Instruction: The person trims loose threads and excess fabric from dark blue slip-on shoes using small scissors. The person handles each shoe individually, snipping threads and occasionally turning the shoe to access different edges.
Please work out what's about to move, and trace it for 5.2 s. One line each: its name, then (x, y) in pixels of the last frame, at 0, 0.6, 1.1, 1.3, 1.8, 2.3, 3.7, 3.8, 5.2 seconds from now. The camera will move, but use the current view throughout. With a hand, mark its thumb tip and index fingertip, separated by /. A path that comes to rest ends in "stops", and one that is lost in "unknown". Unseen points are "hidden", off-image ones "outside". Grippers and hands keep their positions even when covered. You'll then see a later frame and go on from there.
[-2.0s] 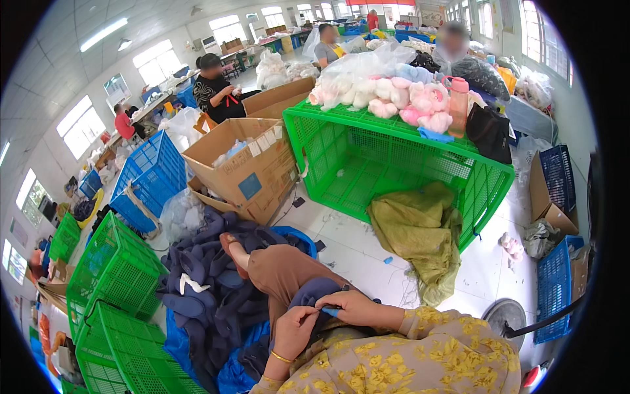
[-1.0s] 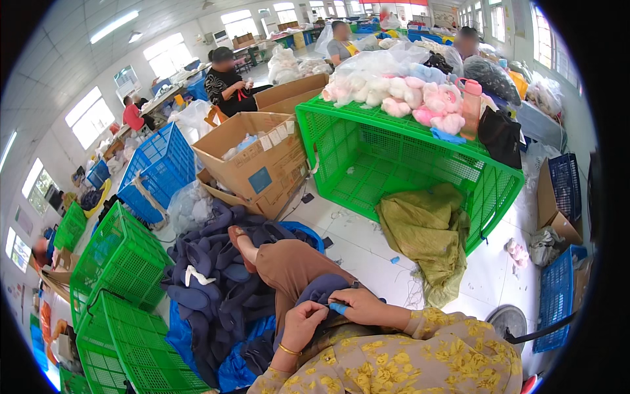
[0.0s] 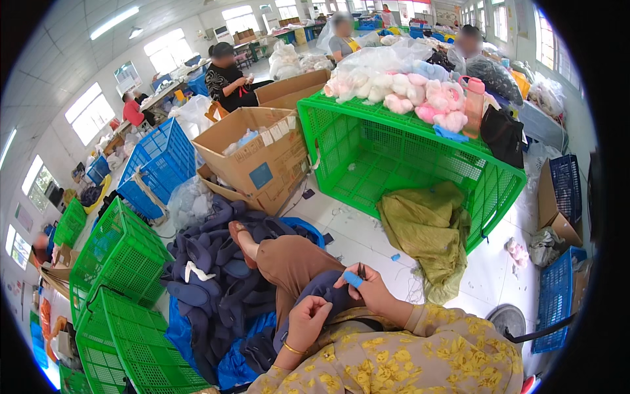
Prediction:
small black thread scissors: (361, 272) (366, 269) (362, 274) (384, 257) (337, 298) (330, 299) (289, 292) (288, 294) (321, 258)
dark blue slip-on shoe: (326, 292) (323, 293) (324, 291) (325, 291) (325, 293) (324, 292) (264, 298) (265, 302) (136, 345)
left hand: (327, 305)/(325, 307) (327, 307)/(325, 306) (326, 301)/(327, 299) (326, 300)/(329, 297) (318, 298)/(317, 298) (319, 299)/(319, 299) (265, 307)/(258, 306) (265, 311)/(258, 310) (139, 352)/(139, 355)
right hand: (347, 274)/(346, 278) (353, 270)/(350, 275) (347, 276)/(345, 280) (369, 259)/(366, 263) (350, 307)/(345, 297) (346, 306)/(342, 299) (280, 304)/(279, 281) (285, 304)/(279, 287) (311, 267)/(305, 261)

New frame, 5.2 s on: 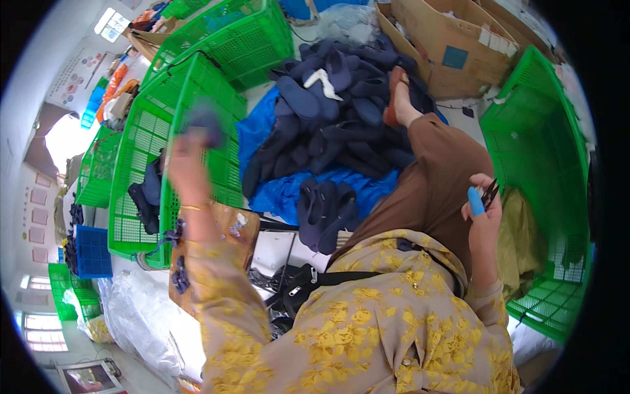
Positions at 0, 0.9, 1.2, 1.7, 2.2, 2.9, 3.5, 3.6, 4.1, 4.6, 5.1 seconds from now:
small black thread scissors: (489, 195) (508, 200) (501, 196) (500, 247) (498, 252) (493, 260) (468, 275) (484, 266) (466, 285) (460, 293) (451, 299)
dark blue slip-on shoe: (311, 209) (315, 196) (358, 154) (457, 239) (439, 236) (449, 243) stops
dark blue fabric bow with gem: (405, 243) (405, 243) (405, 243) (405, 243) (422, 240) (452, 233) (457, 246) (452, 244) (445, 258) (440, 267) (440, 275)
left hand: (200, 134)/(196, 137) (329, 190)/(327, 205) (354, 165)/(352, 167) (408, 221)/(416, 217) (391, 244)/(404, 239) (434, 233)/(434, 232) (443, 251)/(450, 236) (440, 248)/(448, 234) (429, 260)/(440, 252) (421, 262)/(431, 263) (421, 269)/(430, 269)
right hand: (474, 192)/(474, 180) (498, 189)/(500, 186) (494, 183)/(496, 180) (510, 233)/(497, 228) (466, 264)/(467, 254) (476, 254)/(476, 247) (465, 268)/(471, 251) (469, 268)/(476, 250) (465, 287)/(462, 266) (461, 293)/(456, 276) (451, 300)/(448, 280)

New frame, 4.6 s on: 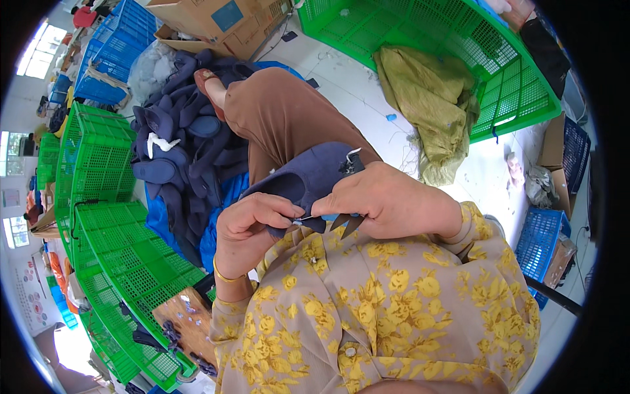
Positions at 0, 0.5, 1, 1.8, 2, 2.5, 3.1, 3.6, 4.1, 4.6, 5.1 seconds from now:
small black thread scissors: (348, 221) (348, 232) (360, 222) (349, 223) (349, 223) (350, 226) (343, 228) (334, 221) (332, 226) (375, 149) (420, 144)
dark blue fabric bow with gem: (298, 222) (304, 228) (316, 233) (316, 234) (317, 233) (318, 239) (321, 239) (303, 223) (305, 226) (319, 215) (323, 201)
left hand: (286, 228)/(286, 226) (294, 232)/(294, 230) (310, 234)/(306, 229) (311, 233)/(307, 227) (312, 232)/(309, 225) (314, 240)/(317, 232) (315, 241)/(315, 234) (308, 223)/(307, 220) (313, 227)/(312, 220) (315, 220)/(316, 217) (316, 207)/(316, 205)
right hand: (353, 217)/(321, 215) (354, 230)/(322, 222) (367, 221)/(332, 226) (356, 224)/(325, 228) (355, 223)/(325, 227) (355, 232)/(328, 234) (334, 243)/(328, 229) (323, 225)/(315, 214) (331, 223)/(317, 217) (349, 163)/(346, 160) (396, 152)/(382, 149)

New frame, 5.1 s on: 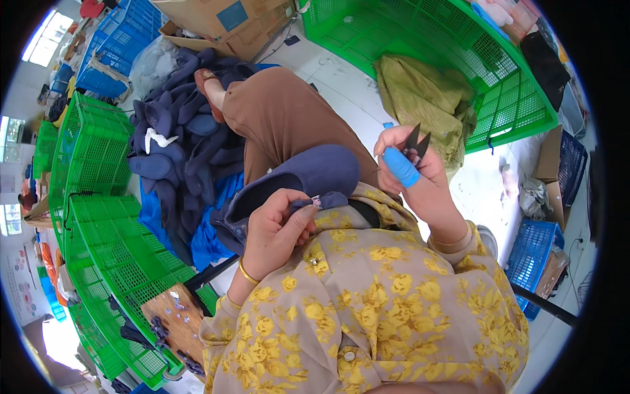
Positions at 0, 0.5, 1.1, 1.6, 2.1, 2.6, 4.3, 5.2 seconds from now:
small black thread scissors: (414, 148) (340, 201) (342, 150) (334, 164) (324, 163) (319, 168) (316, 182) (307, 163)
dark blue slip-on shoe: (293, 180) (293, 180) (285, 165) (278, 167) (277, 166) (279, 164) (282, 162) (275, 165)
dark blue fabric bow with gem: (317, 202) (321, 199) (313, 145) (307, 164) (302, 163) (300, 166) (291, 174) (292, 175)
left hand: (309, 207)/(310, 205) (311, 205)/(312, 202) (304, 196)/(297, 167) (290, 178)/(293, 173) (288, 179)/(291, 172) (295, 163)/(294, 169) (285, 180)/(291, 166) (296, 182)/(301, 171)
right hand: (390, 155)/(377, 152) (347, 205)/(336, 190) (326, 152)/(324, 150) (316, 168)/(317, 171) (314, 169)/(314, 169) (314, 174)/(316, 172) (316, 187)/(308, 175) (305, 167)/(298, 154)

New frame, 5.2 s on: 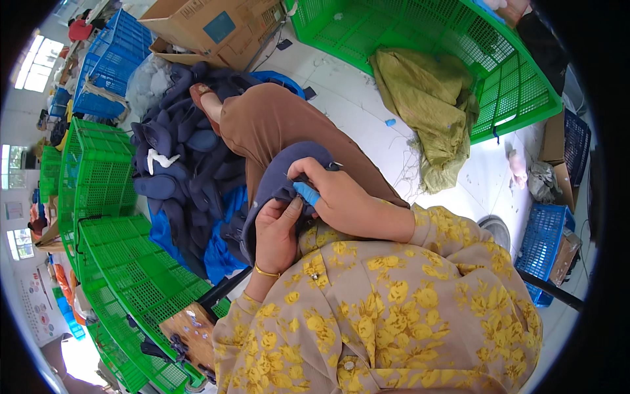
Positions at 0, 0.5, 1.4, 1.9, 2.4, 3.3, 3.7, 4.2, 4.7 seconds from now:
small black thread scissors: (307, 182) (339, 122) (334, 201) (317, 213) (319, 210) (332, 186) (342, 182) (338, 184) (322, 193)
dark blue slip-on shoe: (276, 185) (274, 186) (280, 185) (278, 185) (277, 185) (281, 196) (283, 201) (281, 203) (277, 204)
dark blue fabric bow with gem: (293, 195) (299, 194) (302, 196) (301, 195) (304, 195) (319, 199) (326, 201) (324, 200) (317, 196)
left hand: (298, 201)/(302, 189) (297, 196)/(302, 192) (298, 199)/(303, 191) (301, 196)/(305, 191) (304, 197)/(302, 195) (305, 204)/(308, 203) (311, 207)/(320, 211) stops
right hand: (306, 186)/(297, 173) (313, 130)/(306, 126) (337, 195)/(316, 190) (330, 205)/(325, 199) (333, 204)/(324, 195) (340, 189)/(325, 188) (335, 197)/(329, 195) (335, 193)/(329, 190) (321, 196)/(314, 172)

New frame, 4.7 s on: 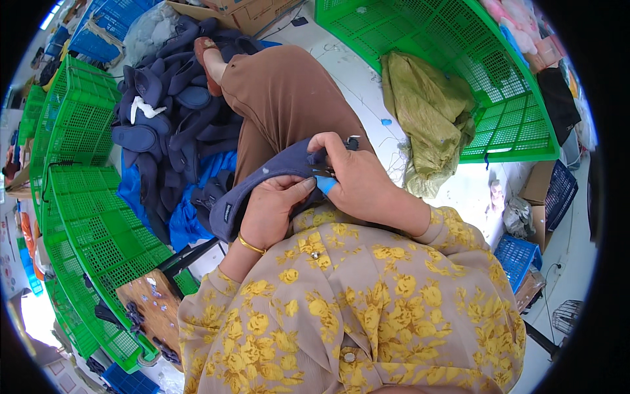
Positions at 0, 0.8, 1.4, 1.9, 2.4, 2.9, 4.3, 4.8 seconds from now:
small black thread scissors: (324, 171) (333, 154) (341, 158) (374, 159) (357, 191) (348, 200) (346, 191) (336, 203)
dark blue slip-on shoe: (273, 173) (271, 175) (271, 135) (312, 129) stops
dark blue fabric bow with gem: (317, 173) hidden hidden hidden (314, 197) stops
left hand: (309, 181)/(317, 186) (312, 188)/(320, 180) (301, 193)/(289, 183) (302, 196)/(306, 174) (305, 203)/(302, 194) (305, 202)/(301, 195) (311, 204)/(308, 198) (311, 203)/(309, 196)
right hand: (321, 175)/(320, 148) (330, 189)/(311, 188) (310, 173)/(306, 172) (347, 163)/(341, 162) (355, 193)/(335, 186) (360, 197)/(334, 190) (352, 192)/(328, 190) (347, 206)/(325, 186)

